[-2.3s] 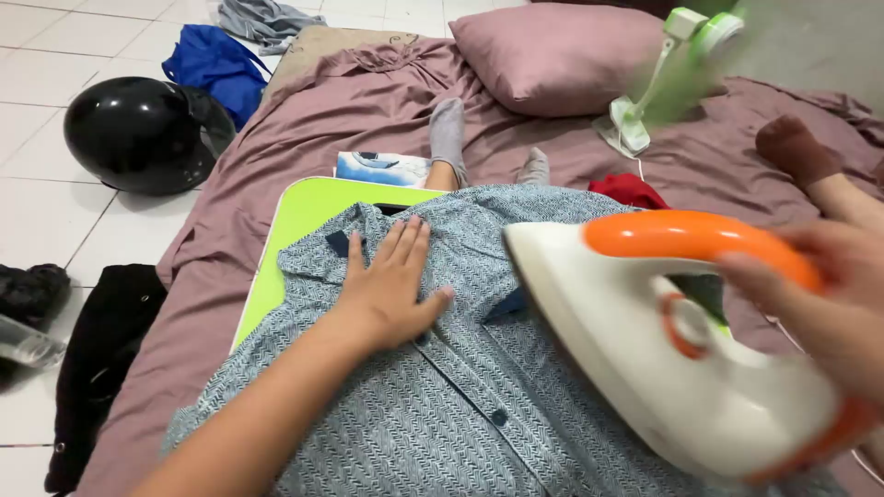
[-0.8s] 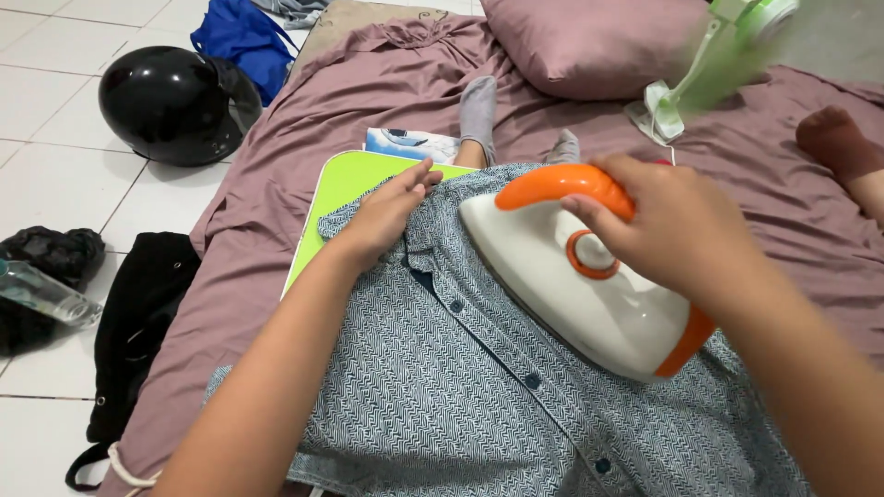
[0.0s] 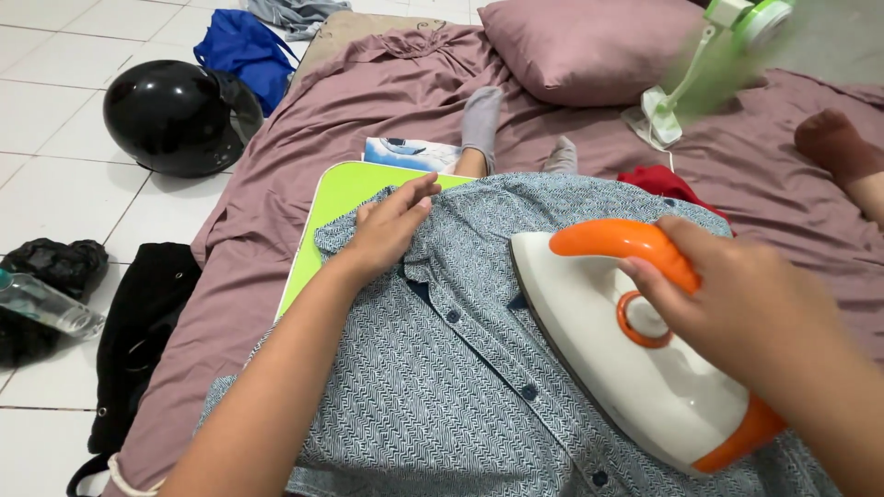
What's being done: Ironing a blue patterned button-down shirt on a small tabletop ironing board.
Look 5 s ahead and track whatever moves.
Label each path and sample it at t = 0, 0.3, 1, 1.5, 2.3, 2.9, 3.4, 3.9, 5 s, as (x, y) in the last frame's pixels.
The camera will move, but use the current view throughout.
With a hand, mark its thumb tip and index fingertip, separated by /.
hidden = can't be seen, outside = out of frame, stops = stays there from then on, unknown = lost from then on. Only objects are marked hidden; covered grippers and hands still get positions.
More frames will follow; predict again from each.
white and orange iron: (638, 342) (638, 338) (629, 331) (581, 300) (556, 272) (555, 265) (558, 266) (562, 266) hidden
blue patterned button-down shirt: (483, 352) (483, 352) (483, 352) (483, 352) (483, 352) (483, 352) (483, 352) (483, 352) (543, 342)
left hand: (428, 205)/(436, 178) (435, 214)/(438, 185) (433, 230)/(434, 197) (430, 226)/(432, 197) (426, 217)/(430, 190) (424, 213)/(427, 187) (422, 209)/(427, 184) (416, 201)/(425, 180) (553, 260)/(557, 209)
right hand: (630, 269)/(664, 238) (621, 261)/(656, 223) (618, 273)/(642, 225) (571, 234)/(595, 193) (544, 207)/(562, 163) (541, 204)/(561, 162) (547, 196)/(572, 155) (549, 202)/(573, 157) unknown

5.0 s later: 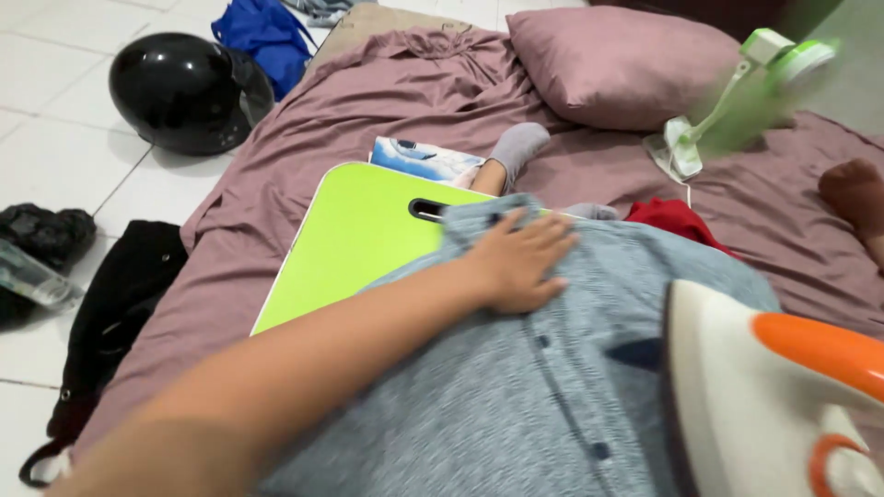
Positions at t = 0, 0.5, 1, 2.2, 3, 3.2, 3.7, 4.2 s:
white and orange iron: hidden hidden (632, 362) (582, 339) (681, 371) (730, 361) (538, 347) (572, 336)
blue patterned button-down shirt: (546, 373) (577, 369) (513, 398) (510, 382) (561, 374) (564, 377) (575, 428) (575, 428)
left hand: (564, 286)/(574, 233) (542, 241)/(575, 213) (366, 384)/(348, 302) (396, 390)/(328, 291) (476, 334)/(456, 253) (404, 392)/(380, 299) (394, 398)/(354, 299) (394, 373)/(359, 285)

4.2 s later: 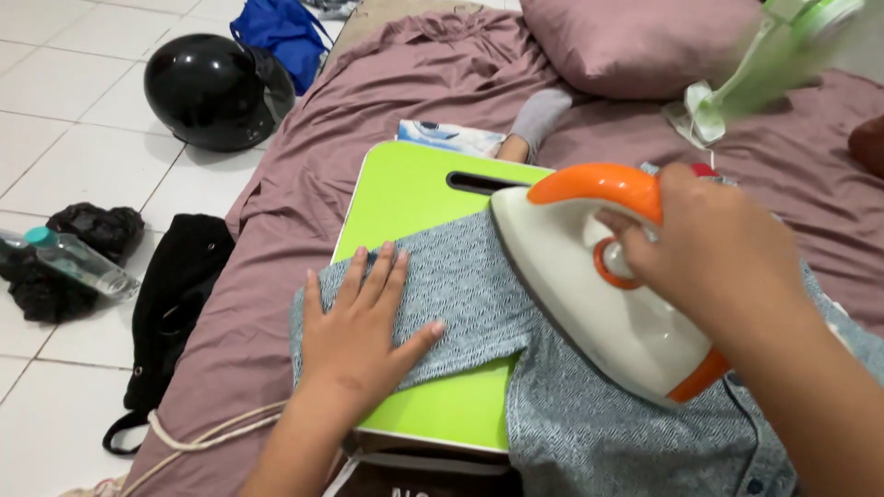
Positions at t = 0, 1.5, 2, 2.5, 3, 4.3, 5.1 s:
white and orange iron: (608, 280) (608, 278) (596, 273) stops
right hand: (610, 233)/(669, 216) (583, 206)/(651, 187) (565, 220)/(650, 214) (567, 196)/(651, 205) (572, 196)/(656, 205) (593, 196)/(667, 196) (594, 193)/(661, 198)

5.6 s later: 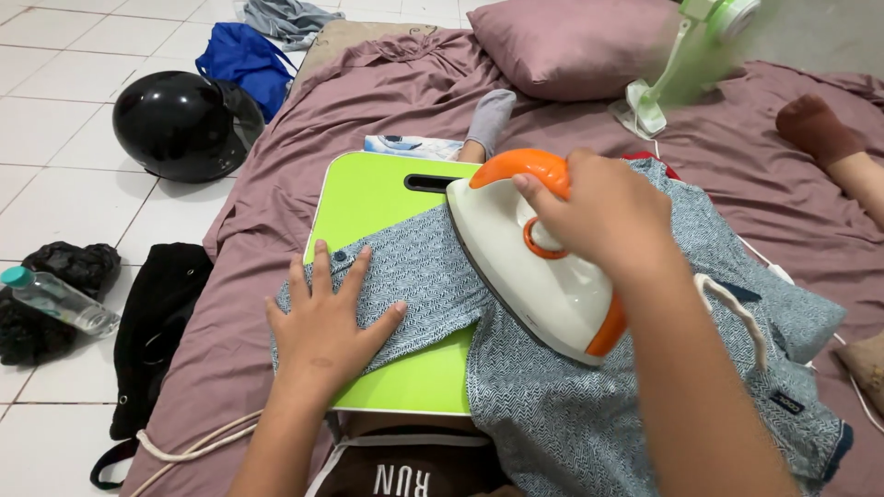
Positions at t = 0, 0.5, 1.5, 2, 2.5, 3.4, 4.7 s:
white and orange iron: (541, 253) (543, 264) (546, 249) (544, 258) (548, 261) (519, 235) (505, 240)
left hand: (403, 311)/(364, 247) (401, 311)/(362, 245) (401, 308)/(361, 247) (400, 304)/(362, 245) (387, 302)/(362, 231) (398, 324)/(335, 256) (414, 339)/(326, 255)
right hand: (521, 184)/(576, 191) (519, 215)/(559, 192) (529, 178)/(578, 189) (529, 211)/(571, 180) (547, 241)/(579, 200) (482, 211)/(534, 175) (468, 229)/(517, 182)

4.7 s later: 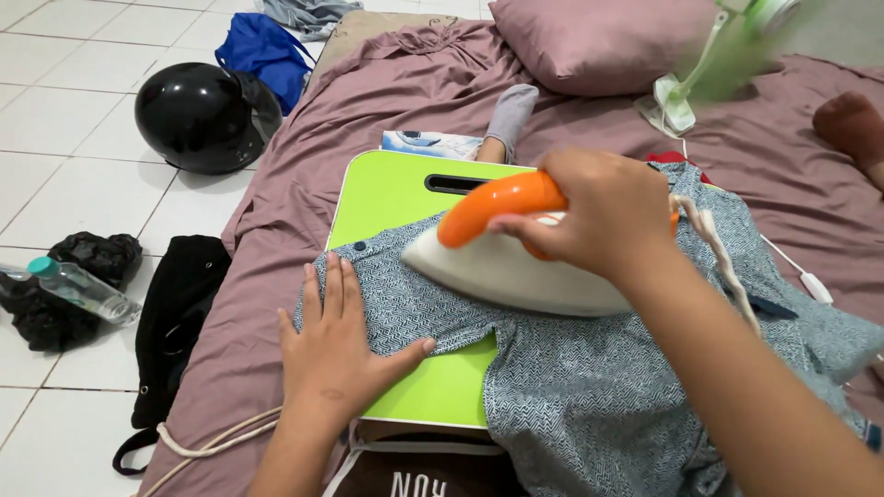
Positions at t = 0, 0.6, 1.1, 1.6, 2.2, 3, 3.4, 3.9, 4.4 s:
white and orange iron: (532, 248) (532, 246) (536, 244) (544, 250) (552, 248) (555, 253) stops
right hand: (492, 236)/(546, 187) (480, 218)/(548, 191) (491, 218)/(553, 192) (501, 224)/(565, 196) (507, 215)/(569, 189) (522, 219)/(581, 190) (517, 199)/(581, 184) (519, 209)/(583, 190) (519, 213)/(588, 193)

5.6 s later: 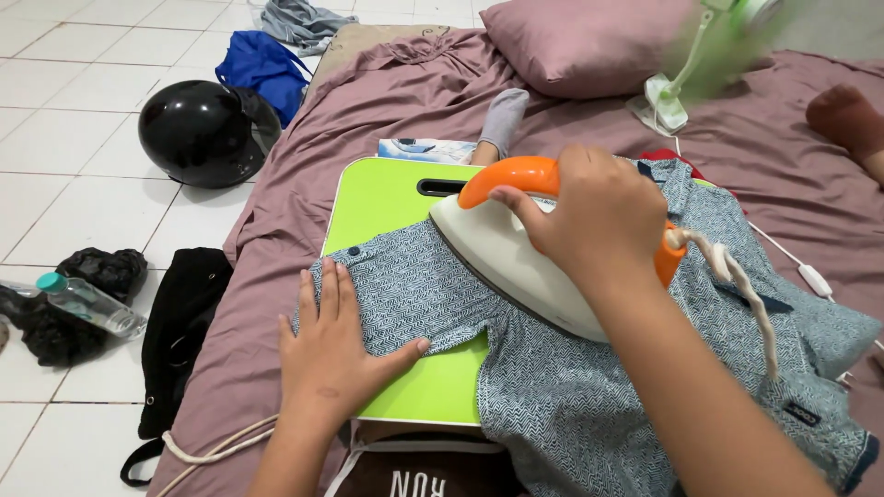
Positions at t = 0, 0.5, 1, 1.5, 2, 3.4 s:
white and orange iron: (541, 248) (540, 255) (544, 249) (546, 269) (549, 267) (557, 260)
right hand: (496, 196)/(570, 185) (493, 211)/(558, 191) (502, 193)/(577, 187) (506, 226)/(575, 211) (511, 215)/(574, 207) (516, 203)/(580, 202)

